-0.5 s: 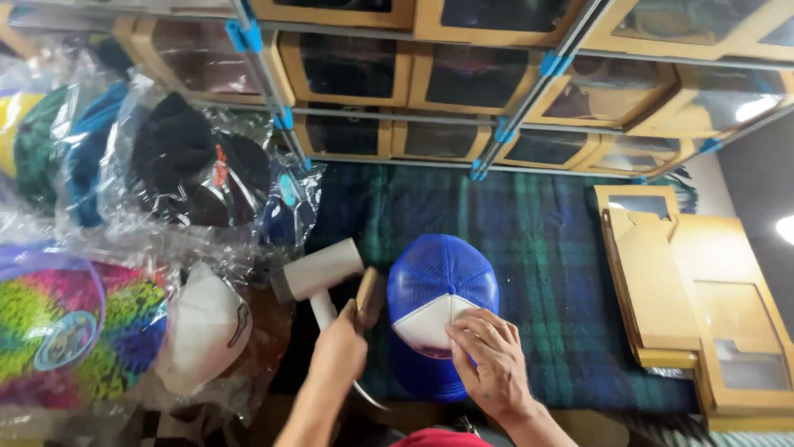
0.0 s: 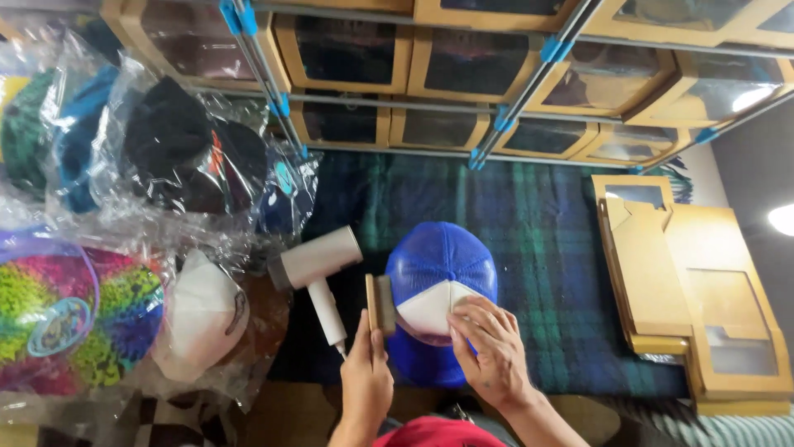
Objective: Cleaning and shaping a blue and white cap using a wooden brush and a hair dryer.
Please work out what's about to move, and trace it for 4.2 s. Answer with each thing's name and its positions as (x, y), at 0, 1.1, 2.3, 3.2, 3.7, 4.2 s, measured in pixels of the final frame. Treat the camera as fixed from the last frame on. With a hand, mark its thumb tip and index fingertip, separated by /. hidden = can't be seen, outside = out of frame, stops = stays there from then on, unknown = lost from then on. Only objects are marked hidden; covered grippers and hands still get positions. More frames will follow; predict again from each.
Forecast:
wooden brush: (378, 308) (440, 246) (422, 315) (465, 366) (550, 300) (532, 289)
left hand: (373, 330)/(367, 312) (421, 267)/(426, 238) (391, 339)/(384, 329) (390, 331)/(395, 338) (389, 332)/(393, 340) (382, 294)/(376, 284)
right hand: (455, 326)/(448, 315) (462, 335)/(451, 320) (450, 365)/(440, 340) (498, 392)/(503, 393) (561, 339)/(559, 318) (506, 301)/(499, 287)

